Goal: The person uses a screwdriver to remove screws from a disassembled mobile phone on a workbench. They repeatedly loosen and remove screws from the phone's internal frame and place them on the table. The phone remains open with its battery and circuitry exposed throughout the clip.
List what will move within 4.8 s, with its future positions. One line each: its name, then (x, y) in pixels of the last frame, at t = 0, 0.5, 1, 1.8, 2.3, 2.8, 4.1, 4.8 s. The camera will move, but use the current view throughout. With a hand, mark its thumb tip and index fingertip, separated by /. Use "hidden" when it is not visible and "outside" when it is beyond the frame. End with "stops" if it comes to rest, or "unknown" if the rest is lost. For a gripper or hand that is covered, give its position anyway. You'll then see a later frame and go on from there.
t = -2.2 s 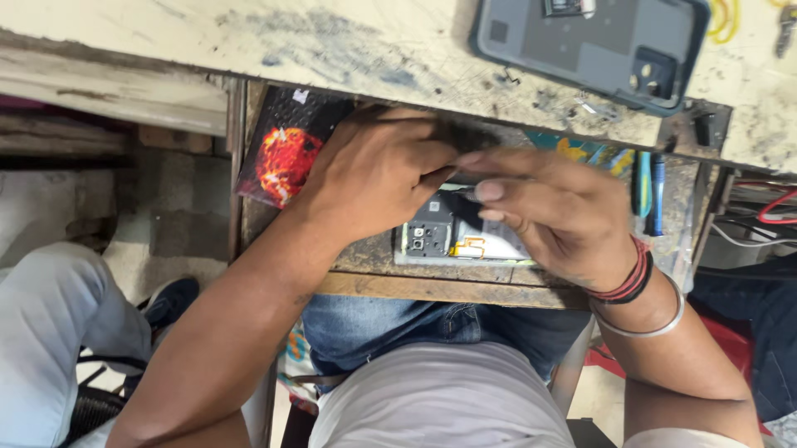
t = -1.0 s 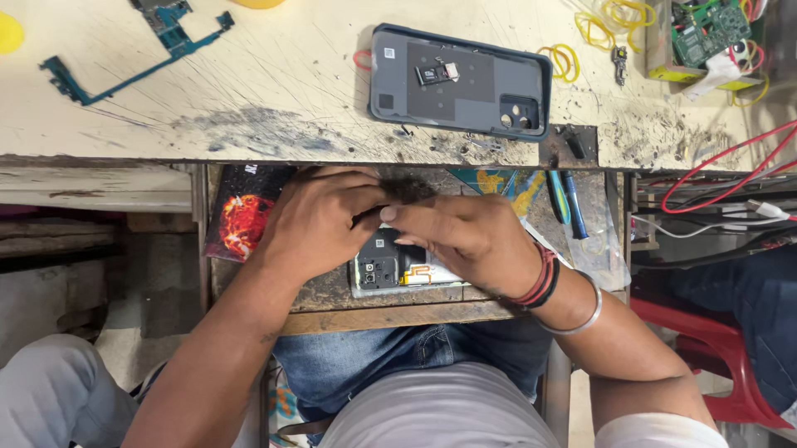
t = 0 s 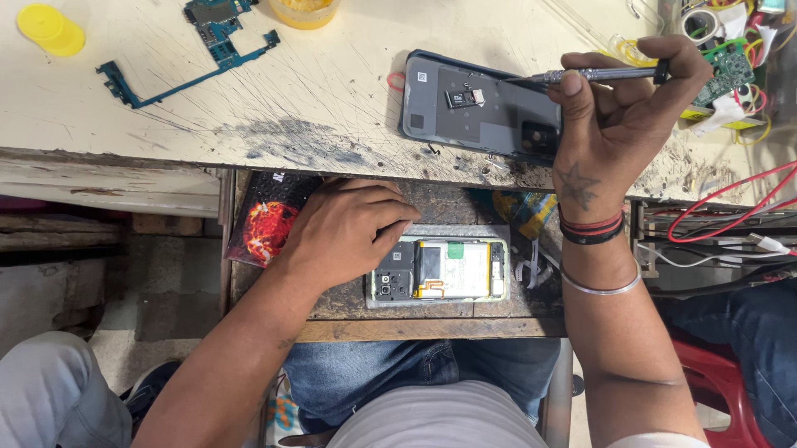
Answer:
silver precision screwdriver: (590, 75) (543, 195) (488, 218) (473, 230) (416, 273) (392, 302) (386, 287) (457, 203)
left hand: (404, 225)/(411, 216) (425, 231)/(421, 196) (417, 226)/(413, 212) (397, 238)/(395, 205) (387, 257)/(389, 224) (383, 268)/(385, 234) (381, 266)/(386, 234) (348, 265)/(365, 240)
right hand: (569, 71)/(643, 55) (524, 200)/(597, 183) (472, 226)/(525, 209) (456, 239)/(512, 215) (413, 284)/(427, 246) (397, 302)/(389, 297) (380, 310)/(379, 286) (375, 320)/(348, 300)

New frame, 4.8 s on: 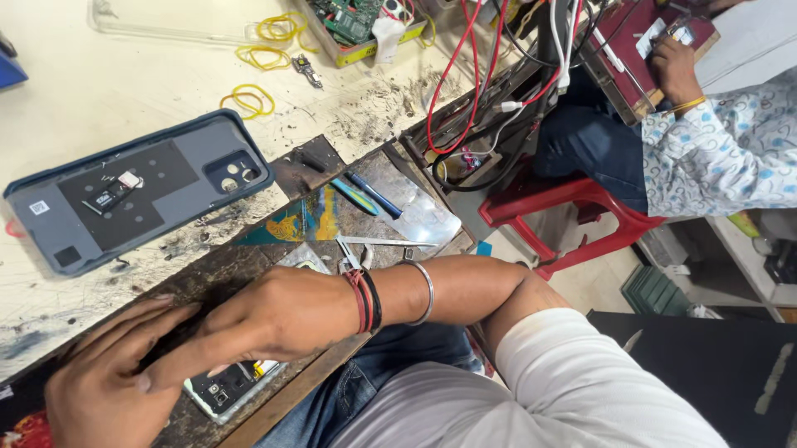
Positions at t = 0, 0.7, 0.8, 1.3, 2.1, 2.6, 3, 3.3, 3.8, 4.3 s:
silver precision screwdriver: (191, 226) (175, 87) (172, 80) (178, 77) (225, 229) (225, 247) (231, 239) (204, 304) (178, 345) (184, 332)
left hand: (186, 341)/(182, 308) (215, 320)/(201, 293) (216, 316)/(201, 292) (217, 312)/(203, 289) (199, 296)/(190, 282) (210, 292)/(193, 286) (206, 290)/(181, 264) (205, 297)/(185, 266) (198, 296)/(183, 266) (205, 298)/(191, 267)
right hand: (221, 372)/(161, 382) (154, 101)/(186, 18) (148, 92)/(183, 18) (153, 91)/(187, 32) (220, 245)/(228, 194) (223, 257)/(223, 213) (225, 248)/(235, 210) (212, 311)/(187, 272) (206, 328)/(179, 347) (196, 344)/(155, 317)

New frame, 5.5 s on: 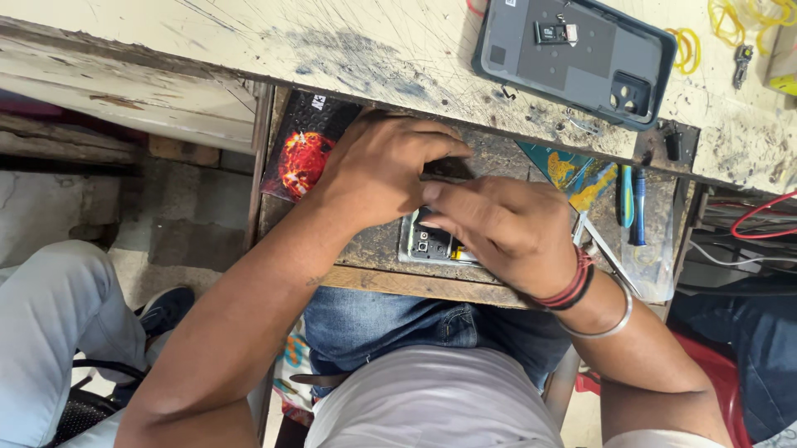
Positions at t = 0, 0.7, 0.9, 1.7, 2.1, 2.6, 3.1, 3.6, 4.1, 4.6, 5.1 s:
silver precision screwdriver: hidden (731, 26) (700, 13) (685, 112) (565, 158) (560, 165) (571, 169) (507, 219) (480, 225) (456, 245) hidden
left hand: (457, 186)/(463, 152) (461, 204)/(466, 154) (459, 202)/(463, 153) (466, 193)/(474, 137) (472, 174)/(474, 152) (471, 173)/(467, 159) (473, 184)/(474, 149) (465, 209)/(474, 162) (463, 204)/(471, 163) (456, 203)/(469, 165) (454, 205)/(467, 168)
right hand: (432, 226)/(427, 188) (685, 32)/outside (653, 15)/(766, 1) (642, 113)/(748, 118) (542, 163)/(616, 152) (536, 170)/(606, 159) (551, 170)/(626, 155) (492, 227)/(533, 187) (460, 241)/(495, 201) (447, 258)/(445, 246) (451, 261)/(447, 254)

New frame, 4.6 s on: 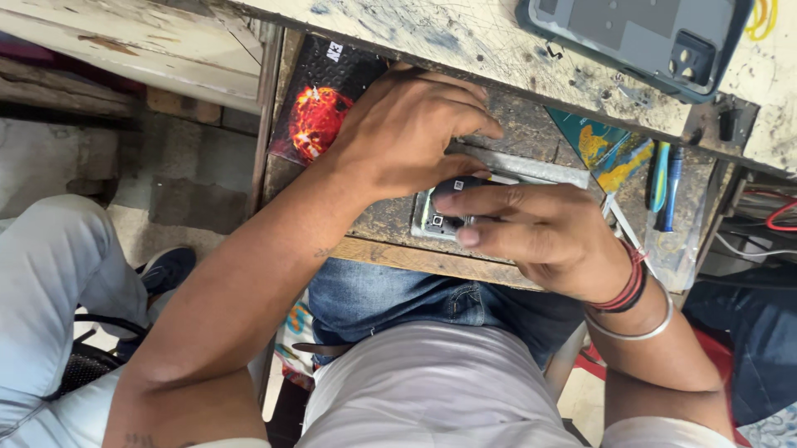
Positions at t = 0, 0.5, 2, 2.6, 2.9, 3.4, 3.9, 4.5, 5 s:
silver precision screwdriver: (479, 219) hidden outside outside (762, 57) (600, 130) (600, 128) (592, 134) (578, 145)
left hand: (478, 174)/(495, 132) (475, 175)/(492, 134) (484, 184)/(496, 138) (478, 180)/(489, 137) (487, 176)/(499, 125) (500, 157)/(497, 118) (499, 137)/(496, 117) (498, 140)/(493, 123) (495, 143)/(488, 125)
right hand: (467, 232)/(468, 219) (470, 236)/(468, 228) (785, 45)/outside outside (726, 51)/outside (587, 137)/(660, 117) (585, 134)/(656, 124) (575, 136)/(643, 125) (556, 144)/(625, 140)

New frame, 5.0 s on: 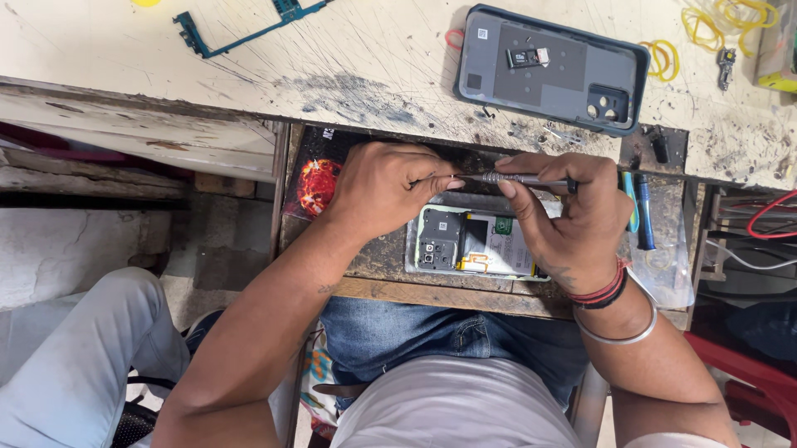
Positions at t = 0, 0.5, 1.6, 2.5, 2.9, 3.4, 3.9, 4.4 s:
silver precision screwdriver: (521, 179) (536, 171) (484, 254) (460, 258) hidden hidden hidden (526, 199)
left hand: (461, 185)/(455, 171) (459, 169)/(465, 151) (452, 202)/(461, 187) (451, 204)/(461, 191) (448, 204)/(460, 188) (448, 206)/(459, 194) stops
right hand: (505, 180)/(553, 171) (522, 171)/(574, 158) (469, 274)/(483, 239) (466, 294)/(443, 292) (467, 298)/(446, 291) (464, 293)/(437, 285) (468, 302)/(442, 291) (500, 211)/(519, 179)

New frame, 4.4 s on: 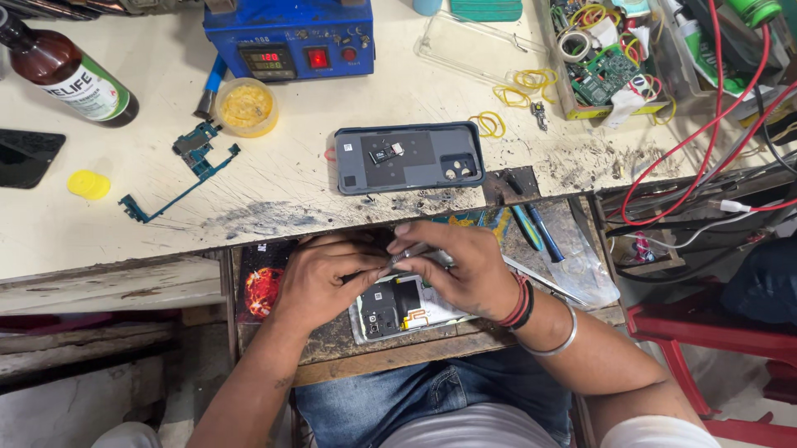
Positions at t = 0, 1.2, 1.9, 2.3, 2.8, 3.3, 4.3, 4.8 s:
silver precision screwdriver: (413, 251) (407, 254) (404, 259) (400, 271) (382, 273) hidden hidden hidden
left hand: (379, 275)/(381, 262) (380, 271)/(379, 257) (385, 281)/(380, 245) (388, 280)/(385, 243) (378, 259)/(380, 241) (372, 259)/(379, 240) (370, 268)/(378, 241) (370, 268)/(376, 240)
right hand: (400, 266)/(401, 238) (396, 266)/(397, 238) (399, 264)/(402, 235) (395, 282)/(400, 234) (377, 286)/(381, 251) (370, 293)/(357, 264) (365, 296)/(342, 270) (357, 301)/(333, 278)

